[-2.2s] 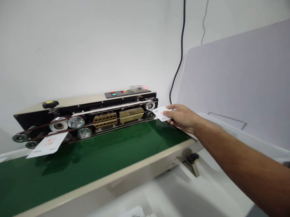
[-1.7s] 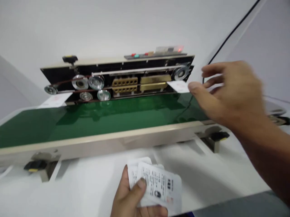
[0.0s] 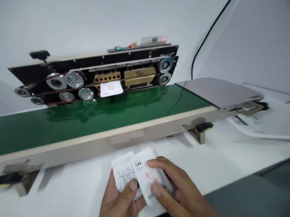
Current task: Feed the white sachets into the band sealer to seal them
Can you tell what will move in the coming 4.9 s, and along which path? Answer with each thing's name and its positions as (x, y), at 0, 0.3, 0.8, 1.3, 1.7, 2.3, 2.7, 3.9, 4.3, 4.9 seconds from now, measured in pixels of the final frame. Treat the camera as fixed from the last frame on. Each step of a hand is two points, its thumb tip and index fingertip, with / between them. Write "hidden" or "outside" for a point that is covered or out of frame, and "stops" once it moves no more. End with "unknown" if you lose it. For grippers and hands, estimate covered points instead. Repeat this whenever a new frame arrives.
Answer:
white sachet: (150, 173) (201, 125) (195, 74) (163, 79) stops
white sachet: (126, 177) (128, 177) (131, 178) (134, 179) (131, 177) (170, 194) (157, 173) (209, 60) (192, 62) (146, 90)
small stack of white sachets: (124, 171) (124, 170) (125, 170) (125, 170) (123, 169) (129, 177) (130, 183) hidden hidden (127, 174)
right hand: (157, 180)/(150, 166) (206, 123)/(201, 119) (197, 71)/(198, 65) (173, 76)/(180, 60) (139, 183)/(139, 159) (180, 177)/(173, 170) (158, 166)/(160, 161) (210, 73)/(207, 67) (194, 73)/(192, 73) (133, 170)/(137, 147)

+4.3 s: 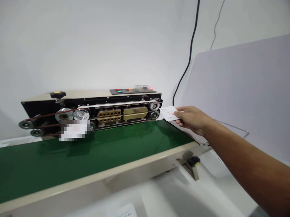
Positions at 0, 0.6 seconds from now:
white sachet: (169, 113) (141, 131)
right hand: (172, 115)/(171, 115) outside/(134, 189)

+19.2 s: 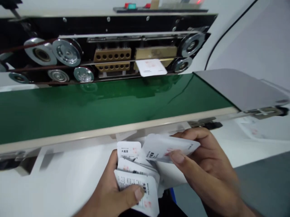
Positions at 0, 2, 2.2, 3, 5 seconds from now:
thick bunch of white sachets: (136, 172) hidden hidden (118, 163) hidden
white sachet: (170, 148) hidden hidden (23, 77) (23, 77)
white sachet: (138, 190) hidden hidden (139, 155) (246, 61)

